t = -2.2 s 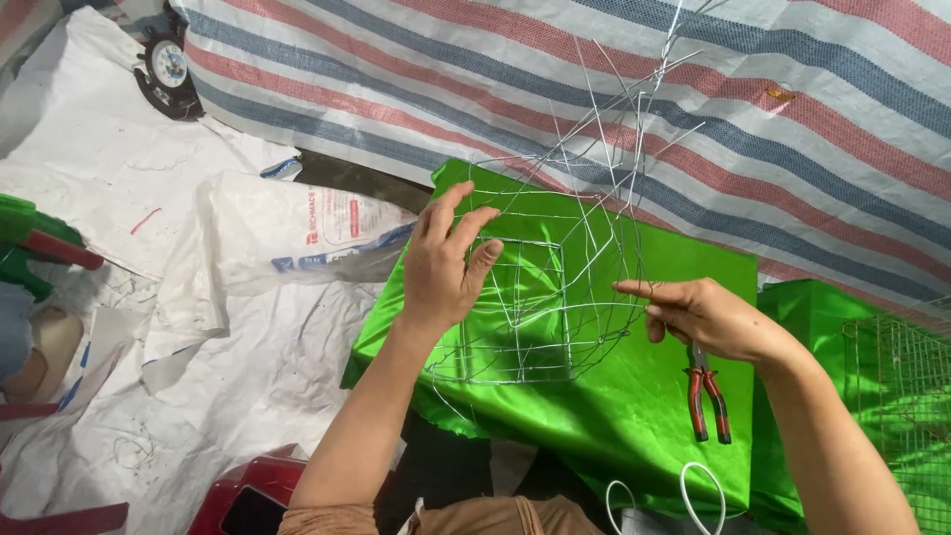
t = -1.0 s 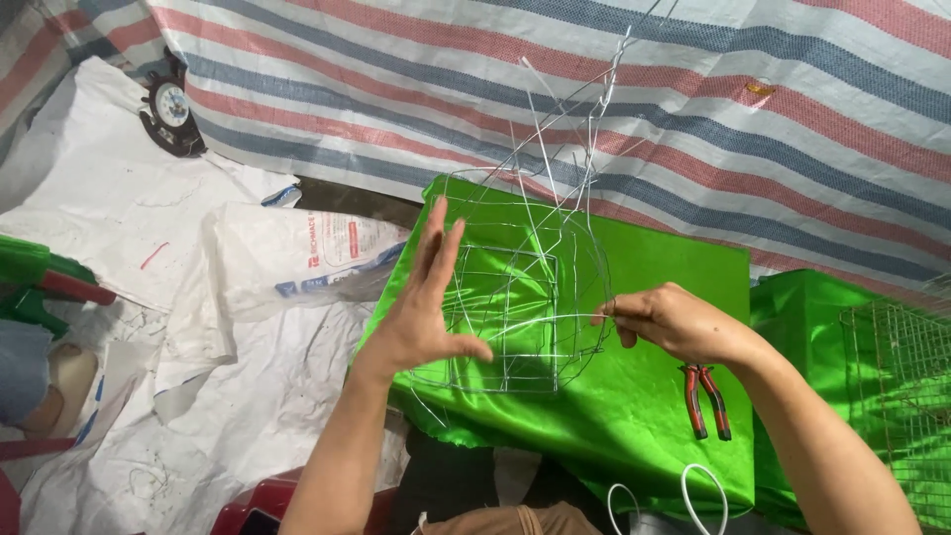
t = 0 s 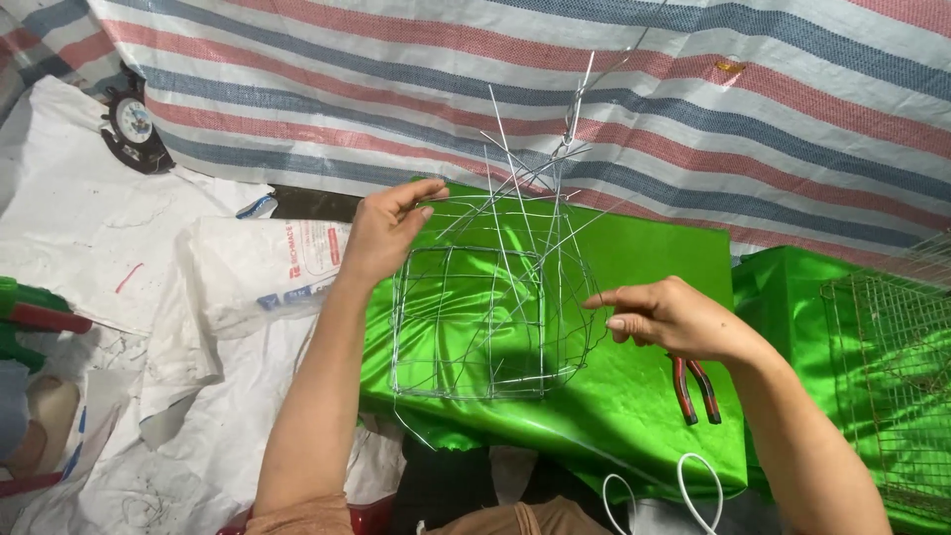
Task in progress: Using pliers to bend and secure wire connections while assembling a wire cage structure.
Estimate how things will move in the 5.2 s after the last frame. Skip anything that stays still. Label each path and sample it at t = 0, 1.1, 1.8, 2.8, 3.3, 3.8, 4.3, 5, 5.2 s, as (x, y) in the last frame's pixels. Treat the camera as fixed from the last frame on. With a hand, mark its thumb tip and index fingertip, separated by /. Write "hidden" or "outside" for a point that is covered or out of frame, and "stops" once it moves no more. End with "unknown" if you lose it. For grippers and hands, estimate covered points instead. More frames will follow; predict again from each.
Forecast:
partly built silver wire cage: (498, 275) (505, 281) (488, 254) (483, 235) (483, 231) (471, 223) (468, 223) (476, 227) (477, 226)
left hand: (430, 215)/(444, 185) (428, 214)/(428, 208) (407, 240)/(404, 257) (430, 233)/(445, 237) (433, 244)/(444, 254) (448, 246)/(456, 247) (446, 249)/(456, 246) (423, 238)/(435, 238) (411, 231)/(421, 230)
right hand: (610, 323)/(590, 306) (566, 200)/(554, 174) (622, 295)/(609, 280) (456, 275)/(436, 267) (483, 264)/(476, 276) (472, 274)/(468, 268) (491, 264)/(490, 276) (591, 240)/(575, 234) (578, 237)/(560, 232)

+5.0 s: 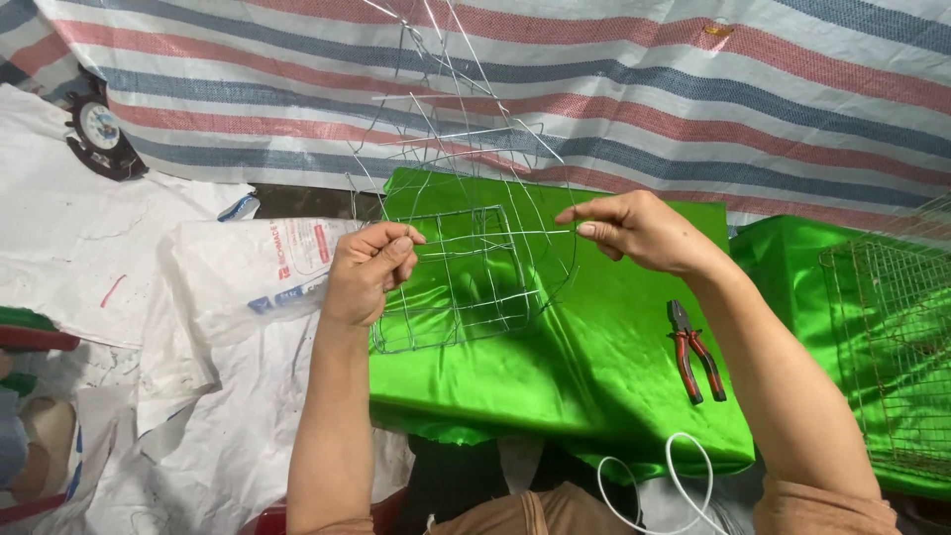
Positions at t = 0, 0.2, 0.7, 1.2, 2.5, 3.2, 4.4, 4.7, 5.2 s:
partly built silver wire cage: (464, 223) (464, 222) (459, 220) (446, 222) (430, 261) (420, 268) (426, 272) (436, 279) (452, 278)
left hand: (409, 239)/(421, 237) (395, 231)/(406, 230) (392, 223)/(401, 216) (531, 233)/(520, 218) (519, 285)/(535, 299) (473, 317)/(495, 340) (434, 341)/(460, 374) (451, 375)/(452, 413) (420, 393)/(403, 418)
right hand: (583, 229)/(566, 223) (569, 225)/(551, 222) (562, 218)/(552, 221) (561, 224)/(561, 237) (557, 291)/(550, 297) (510, 332)/(501, 331) (474, 355)/(451, 330) (466, 369)/(463, 357) (513, 383)/(475, 395)

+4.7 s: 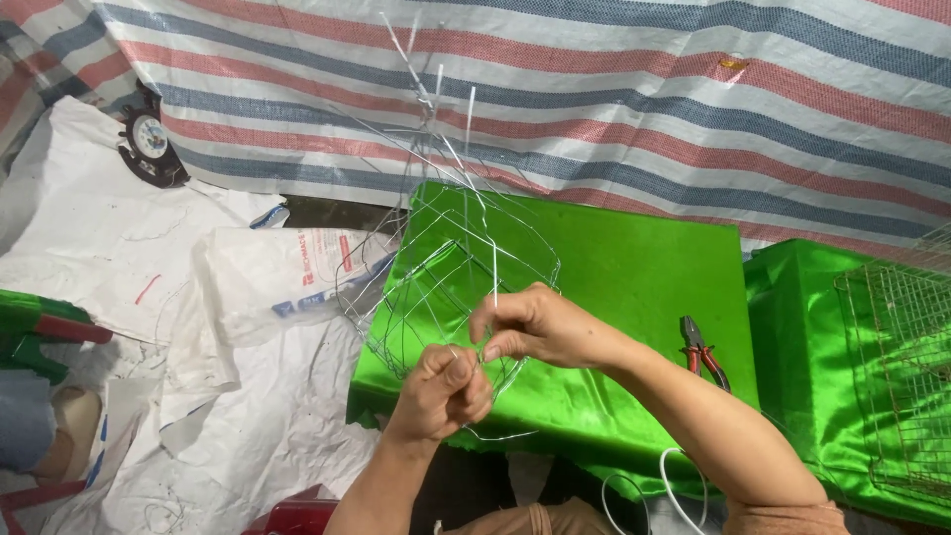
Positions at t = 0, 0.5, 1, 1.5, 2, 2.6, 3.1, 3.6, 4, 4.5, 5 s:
partly built silver wire cage: (458, 275) (473, 274) (496, 280) (501, 279) (496, 283) (497, 279) (506, 280) (494, 276) (483, 270) (484, 269) (490, 268)
left hand: (467, 365)/(466, 402) (437, 379)/(420, 404) (461, 373)/(442, 402) (458, 374)/(437, 401) (429, 351)/(419, 386) (479, 355)/(477, 328) (494, 350)/(461, 349) (429, 324)/(403, 309) (412, 338)/(393, 290) (421, 321)/(415, 309) (433, 340)/(416, 292)
right hand: (482, 359)/(479, 348) (526, 372)/(489, 383) (540, 345)/(527, 359) (516, 373)/(511, 390) (588, 321)/(593, 243) (599, 310)/(585, 305) (611, 335)/(595, 321) (597, 298)/(560, 241) (583, 302)/(548, 238) (574, 295)/(572, 188) (574, 289)/(545, 231)

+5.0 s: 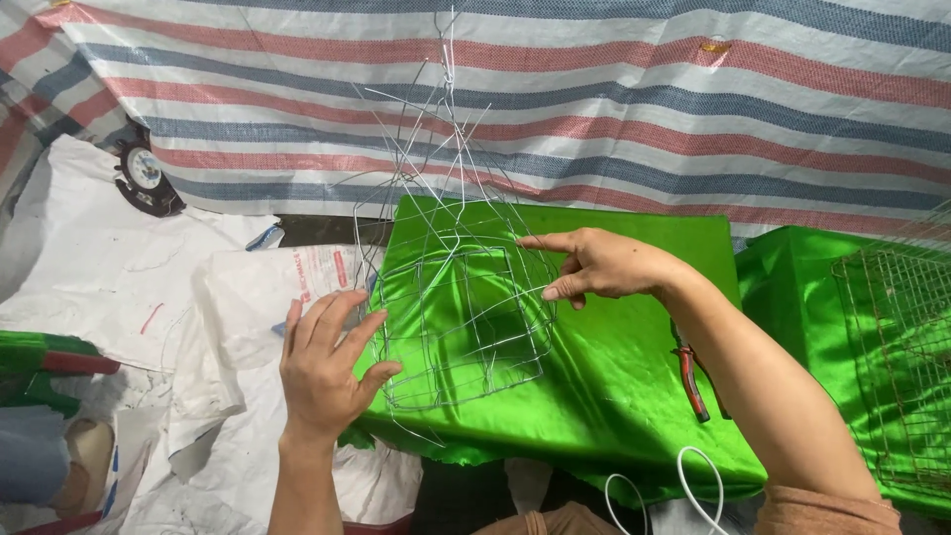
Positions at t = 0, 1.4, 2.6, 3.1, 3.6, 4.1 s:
left hand: (399, 366)/(383, 316) (360, 314)/(359, 306) (505, 326)/(525, 315) (382, 385)/(387, 367) (330, 287)/(342, 276) (379, 322)/(373, 302)
right hand: (546, 300)/(516, 241) (530, 303)/(512, 301) (523, 336)/(515, 344) (540, 330)/(539, 347) (549, 311)/(548, 324) (557, 295)/(552, 304)

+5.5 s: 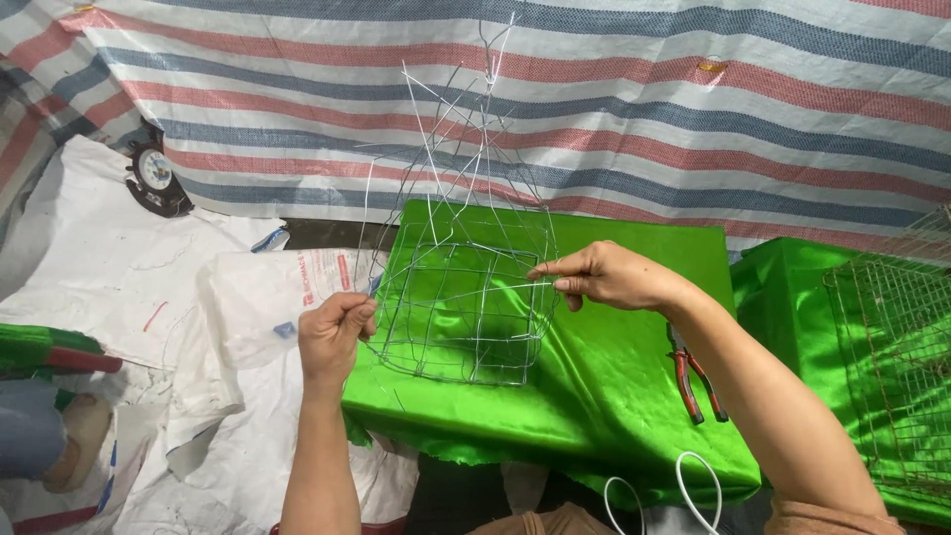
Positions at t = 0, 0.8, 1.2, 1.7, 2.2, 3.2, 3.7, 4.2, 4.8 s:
left hand: (372, 305)/(376, 307) (376, 313)/(380, 313) (377, 314)/(381, 295) (374, 319)/(381, 309) (365, 311)/(371, 296) (374, 302)/(378, 293) (377, 297)/(381, 288) (377, 297)/(381, 288) (526, 345)/(517, 311)
right hand: (557, 282)/(531, 273) (547, 304)/(520, 294) (545, 298)/(524, 295) (546, 301)/(524, 299) (537, 308)/(522, 311) (547, 286)/(530, 284) (543, 286)/(547, 266) (548, 282)/(541, 283) (533, 300)/(529, 304)

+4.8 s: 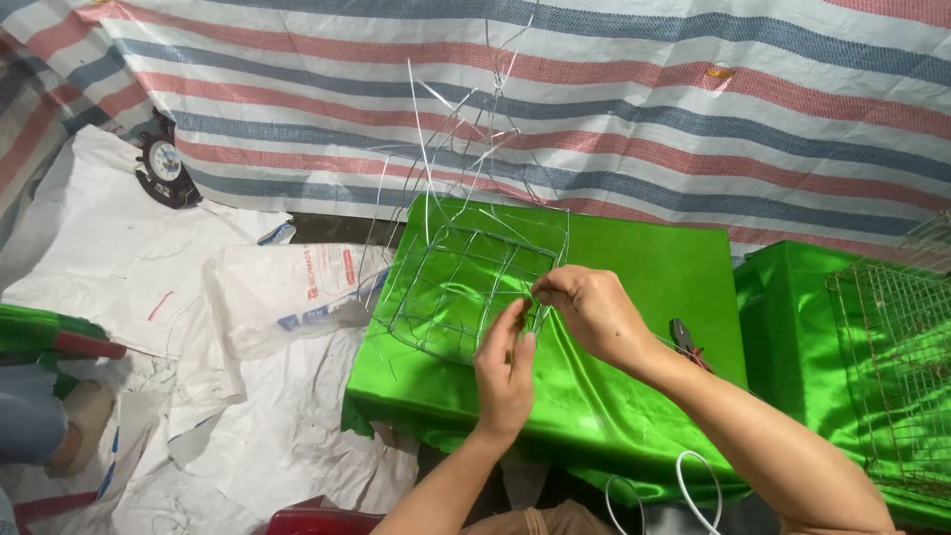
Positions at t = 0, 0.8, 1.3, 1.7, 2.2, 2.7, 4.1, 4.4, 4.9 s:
partly built silver wire cage: (470, 260) (475, 272) (471, 273) (477, 274) (486, 278) (490, 273) (487, 281) stops
left hand: (530, 334)/(522, 302) (504, 314)/(519, 312) (494, 317)/(512, 317) (492, 319)/(512, 322) (490, 323)/(505, 336) (468, 321)/(495, 335) (400, 329)/(409, 351) (400, 323)/(410, 344) (541, 353)/(556, 335)
right hand: (538, 291)/(533, 296) (526, 316)/(519, 317) (526, 319)/(519, 317) (533, 323)/(528, 321) (522, 320)/(527, 315) (517, 325)/(520, 334) (581, 292)/(562, 293) (581, 293)/(571, 301) (588, 291)/(574, 300)

